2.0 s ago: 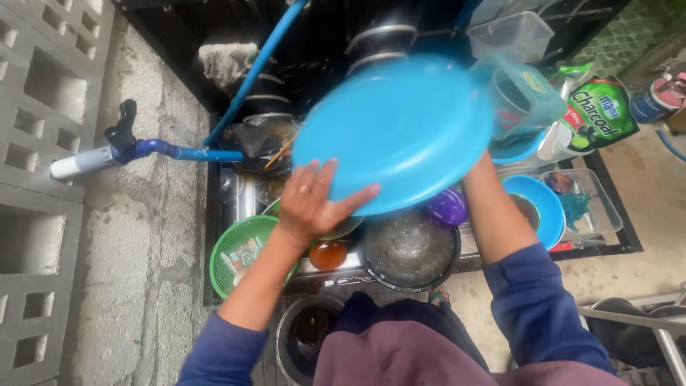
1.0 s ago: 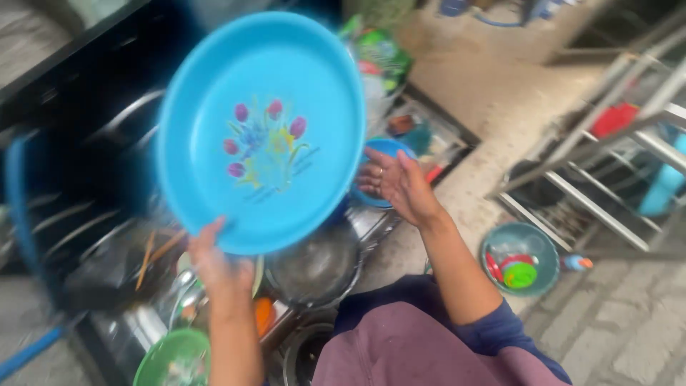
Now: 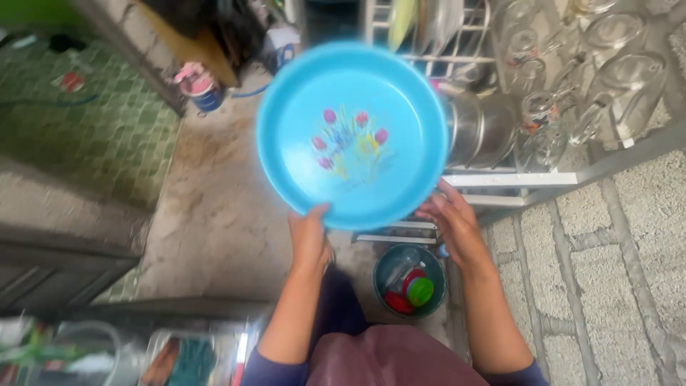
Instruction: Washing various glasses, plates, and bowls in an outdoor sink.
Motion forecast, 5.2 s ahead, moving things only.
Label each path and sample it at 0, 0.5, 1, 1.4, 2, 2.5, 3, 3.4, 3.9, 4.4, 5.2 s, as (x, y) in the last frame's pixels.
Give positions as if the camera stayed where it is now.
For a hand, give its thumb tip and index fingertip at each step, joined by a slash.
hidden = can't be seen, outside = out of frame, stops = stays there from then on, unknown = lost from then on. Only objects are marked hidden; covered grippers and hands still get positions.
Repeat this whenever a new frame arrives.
blue round tray with tulip print: (352, 136) outside outside outside hidden hidden hidden hidden hidden hidden hidden
dark green scouring pad: (194, 361) (194, 361) (194, 361) (194, 361) (194, 361) (194, 361) (215, 291) (189, 299) outside outside outside
left hand: (328, 205)/(317, 186) outside (441, 22)/(463, 11) (397, 47)/(414, 12) (239, 304)/(218, 297) outside outside outside outside outside outside
right hand: (439, 198)/(429, 176) (470, 54)/(482, 54) (424, 102)/(438, 100) (404, 110)/(412, 103) (266, 296)/(248, 286) outside (215, 299)/(220, 273) (192, 297)/(191, 278) outside outside outside

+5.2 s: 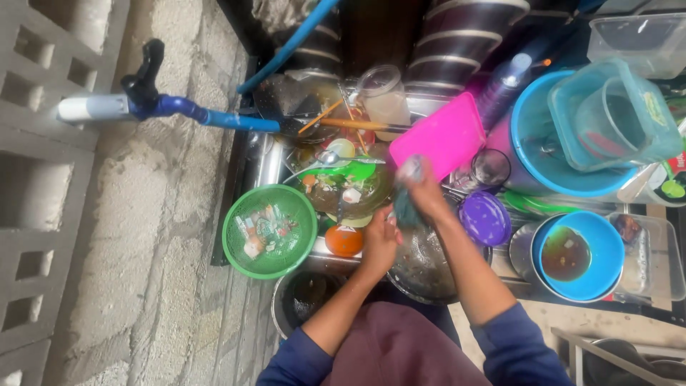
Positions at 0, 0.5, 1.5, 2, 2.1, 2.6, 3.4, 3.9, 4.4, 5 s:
dark green scouring pad: (406, 206) (438, 251) (659, 243) (464, 218) (442, 227) (414, 182) (451, 216) (468, 236) (423, 218) (425, 212)
metal spoon: (407, 177) (447, 172) hidden hidden hidden hidden hidden hidden hidden hidden
metal spoon: (318, 163) (318, 163) (318, 163) (312, 162) (312, 160) (407, 193) (452, 199) hidden hidden hidden
left hand: (394, 218)/(396, 203) (448, 143)/(462, 148) (483, 178)/(486, 158) (358, 152)/(348, 161) (359, 154)/(346, 163) (404, 215)/(411, 210) (483, 159)/(484, 162) (490, 164)/(486, 164) (337, 196)/(333, 196) (352, 196)/(348, 185)
right hand: (406, 162)/(407, 161) (434, 212)/(433, 204) (647, 239)/(650, 243) (457, 214)/(455, 200) (442, 207)/(449, 203) (403, 163)/(406, 148) (450, 207)/(440, 211) (488, 218)/(478, 216) (431, 192)/(422, 198) (429, 188)/(417, 183)

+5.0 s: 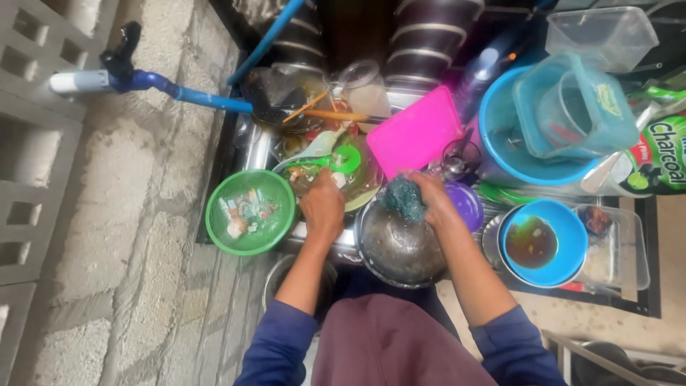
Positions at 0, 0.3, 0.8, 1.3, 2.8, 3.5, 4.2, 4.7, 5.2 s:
dark green scouring pad: (404, 199) (411, 193) (419, 209) (436, 206) (460, 237) (420, 208) (404, 171) (346, 143) (397, 147)
metal spoon: (334, 163) (336, 156) (338, 183) (433, 204) hidden hidden hidden hidden hidden
clear patterned glass plate: (345, 172) (345, 172) (345, 172) (345, 172) (345, 172) (332, 175) (340, 156) (337, 149) (354, 159)
left hand: (332, 180)/(328, 170) (337, 174)/(336, 159) (338, 158)/(343, 160) (428, 233)/(418, 218) (460, 149)/(454, 144) (342, 204)/(338, 202) (331, 158)/(336, 158) (314, 157)/(330, 157) (309, 146)/(319, 148)
right hand: (407, 175)/(397, 172) (415, 177)/(407, 173) (424, 175)/(415, 172) (431, 178)/(435, 169) (480, 232)/(469, 226) (439, 190)/(411, 190) (395, 174)/(416, 151) (339, 146)/(341, 129) (383, 145)/(388, 138)

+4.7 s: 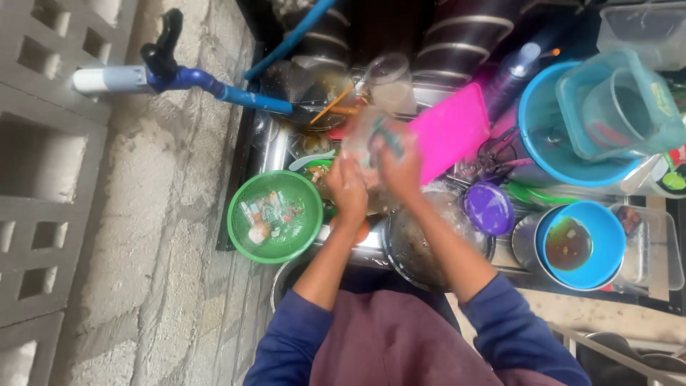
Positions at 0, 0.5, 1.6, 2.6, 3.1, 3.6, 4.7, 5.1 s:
dark green scouring pad: (384, 140) (436, 144) (406, 174) (437, 228) (424, 214) hidden (401, 156) (351, 93)
green plastic colander with scraps: (274, 217) (274, 217) (274, 217) (274, 217) (274, 217) (281, 213) (339, 153) (339, 153)
clear patterned glass plate: (377, 148) (383, 157) (383, 183) (437, 228) (427, 233) stops
clear patterned glass plate: hidden hidden hidden hidden hidden hidden (291, 181) (360, 146)
left hand: (346, 155)/(362, 156) (332, 143)/(342, 145) (341, 173)/(356, 159) (385, 209)/(387, 224) (250, 72)/(220, 57) unknown
right hand: (376, 144)/(379, 125) (422, 142)/(425, 135) (404, 187)/(403, 155) (439, 241)/(440, 215) (423, 223)/(424, 200) (319, 216)/(332, 226) (388, 149)/(398, 151) (340, 109)/(339, 99)

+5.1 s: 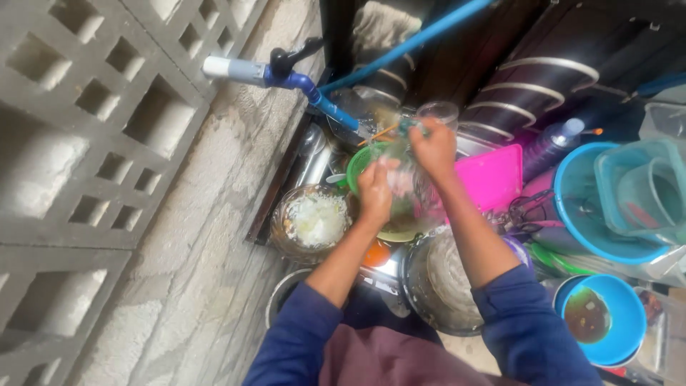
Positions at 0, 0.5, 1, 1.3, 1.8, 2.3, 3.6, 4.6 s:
dark green scouring pad: (412, 128) (374, 164) (413, 176) (411, 137) (421, 242) (444, 307) (450, 191) (441, 151)
clear patterned glass plate: (409, 177) (394, 159) (399, 153) (431, 171) (446, 202) (476, 280) (461, 281) (461, 281)
clear glass plate: (311, 222) (311, 222) (311, 222) (311, 222) (311, 222) (311, 222) (378, 149) (400, 163)
left hand: (378, 160)/(391, 164) (355, 151)/(365, 150) (403, 143)/(394, 136) (390, 150)/(405, 147) (399, 184)/(411, 186) (436, 250)/(422, 261) (362, 158)/(367, 158) (367, 144)/(376, 150)
right hand: (399, 139)/(398, 130) (369, 164)/(373, 153) (415, 184)/(418, 166) (407, 160)/(418, 139) (419, 256)/(417, 221) (450, 325)/(448, 302) (435, 195)/(440, 193) (419, 155)/(422, 148)

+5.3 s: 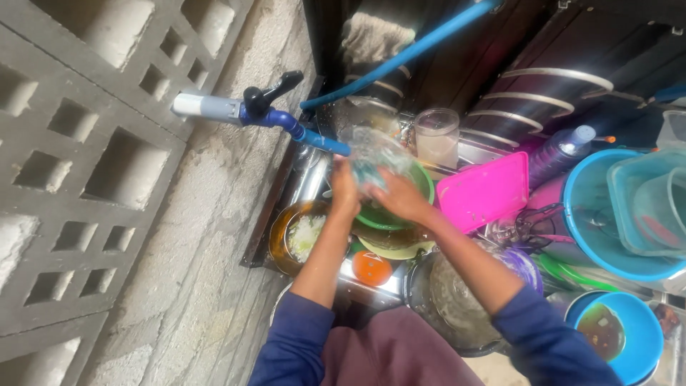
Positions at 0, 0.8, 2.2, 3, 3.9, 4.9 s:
dark green scouring pad: (369, 176) (488, 251) (492, 229) (484, 229) (382, 164) (413, 180)
clear glass plate: (377, 161) (476, 286) stops
amber glass plate: (303, 237) (303, 237) (316, 234) (338, 237) (392, 159) (417, 150)
left hand: (345, 157)/(362, 158) (444, 250)/(443, 262) (296, 271)/(302, 253) (311, 284)/(321, 262) (369, 158)/(375, 161) (403, 151)/(404, 145)
right hand: (375, 180)/(389, 154) (482, 261)/(492, 243) (487, 233)/(485, 234) (479, 230)/(476, 231) (383, 168)/(389, 150) (410, 193)/(414, 171)

